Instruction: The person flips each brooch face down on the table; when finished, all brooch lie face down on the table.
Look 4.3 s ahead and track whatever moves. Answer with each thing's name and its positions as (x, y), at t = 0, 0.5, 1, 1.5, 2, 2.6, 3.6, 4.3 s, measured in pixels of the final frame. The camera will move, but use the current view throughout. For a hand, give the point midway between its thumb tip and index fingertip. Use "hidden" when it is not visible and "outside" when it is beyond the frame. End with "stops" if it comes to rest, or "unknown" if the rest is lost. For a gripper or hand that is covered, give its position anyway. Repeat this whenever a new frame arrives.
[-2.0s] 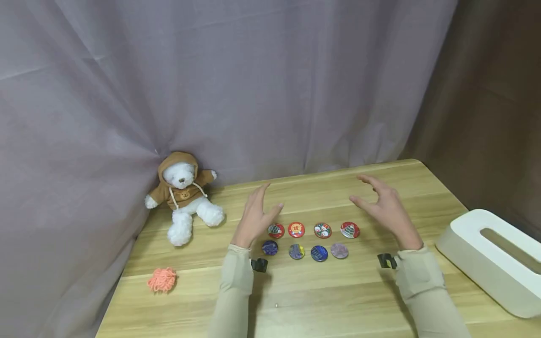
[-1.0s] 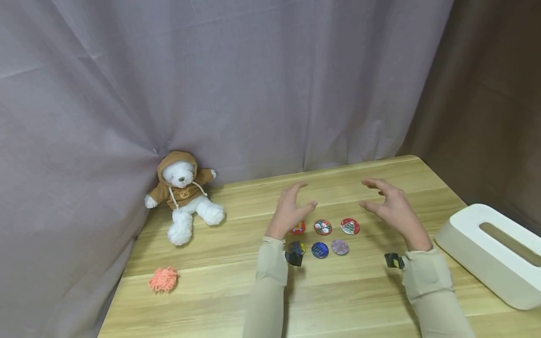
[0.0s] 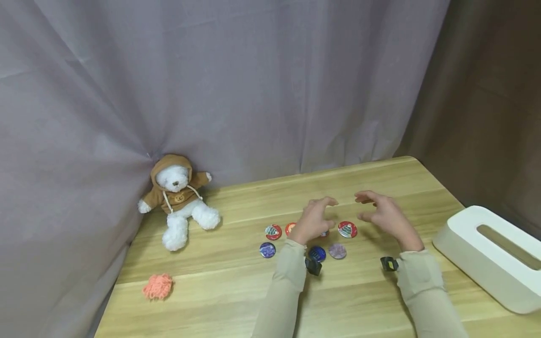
left hand: (345, 212) (348, 220) (351, 228) (352, 232) (349, 233) (349, 231) stops
right hand: (364, 204) (360, 217) (361, 227) stops

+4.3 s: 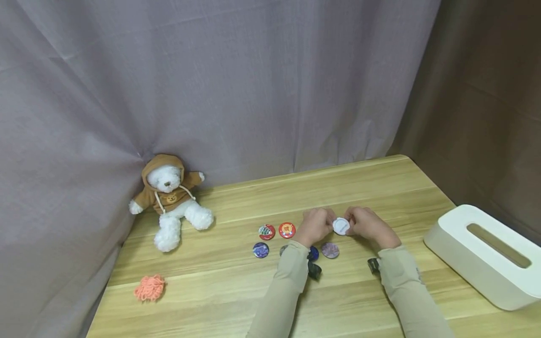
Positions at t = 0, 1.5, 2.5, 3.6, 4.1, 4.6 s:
left hand: (342, 227) (331, 219) (317, 232) (318, 233) (319, 228) (317, 223)
right hand: (353, 227) (342, 216) (327, 231) (326, 232) (326, 228) (326, 222)

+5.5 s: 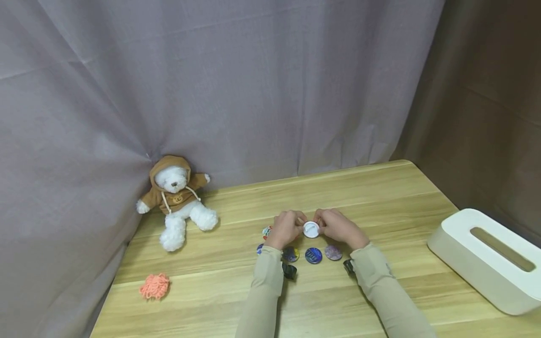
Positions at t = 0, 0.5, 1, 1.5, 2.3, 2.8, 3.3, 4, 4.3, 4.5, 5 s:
left hand: (314, 224) (316, 230) (316, 232) (314, 229) (302, 226) (296, 232) (295, 234) (295, 234) (295, 230) (294, 227) (293, 225)
right hand: (326, 227) (323, 229) (323, 231) (322, 230) (312, 226) (304, 232) (304, 233) (302, 231) (304, 227) stops

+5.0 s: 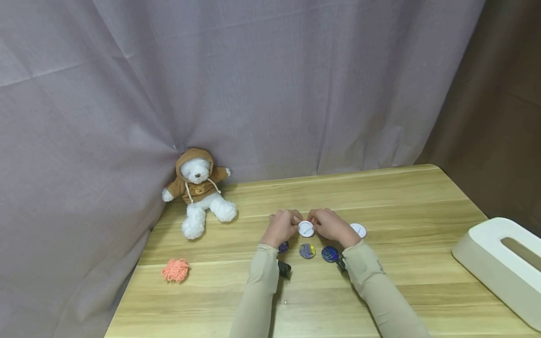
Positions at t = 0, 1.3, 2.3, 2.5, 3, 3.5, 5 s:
left hand: (309, 223) (312, 228) (297, 218) (292, 222) (289, 228) (289, 231) (287, 225)
right hand: (320, 223) (320, 228) (304, 221) (300, 226) (302, 230) (301, 230) (298, 223)

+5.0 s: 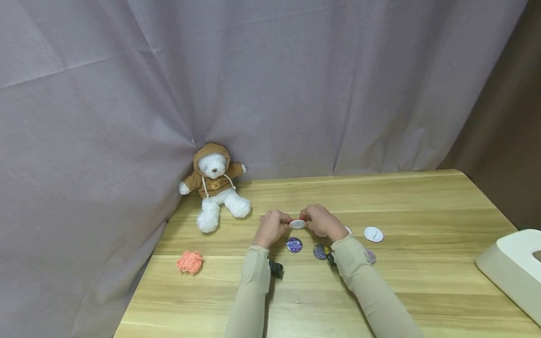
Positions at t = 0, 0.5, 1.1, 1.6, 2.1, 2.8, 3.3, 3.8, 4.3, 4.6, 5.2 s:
left hand: (301, 225) (302, 222) (300, 228) (300, 230) (301, 224) (298, 224) (295, 239) (295, 242) (297, 241) (298, 238) (298, 234)
right hand: (312, 223) (310, 221) (310, 224) (313, 228) (308, 221) (309, 227) (309, 243) (309, 245) (308, 245) (307, 243) (306, 238)

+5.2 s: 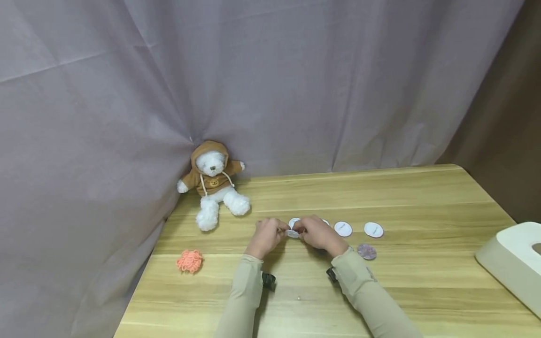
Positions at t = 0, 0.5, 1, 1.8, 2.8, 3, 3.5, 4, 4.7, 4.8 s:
blue-violet patterned brooch: (292, 234) (293, 237) (294, 241) (294, 245) (297, 247) (297, 247) hidden hidden hidden hidden
left hand: (298, 232) (299, 233) (298, 239) (299, 243) (307, 231) (313, 235) (325, 245) stops
right hand: (307, 235) (306, 235) (309, 237) (309, 243) (317, 228) (325, 231) (337, 243) (338, 250) (335, 248) (333, 247)

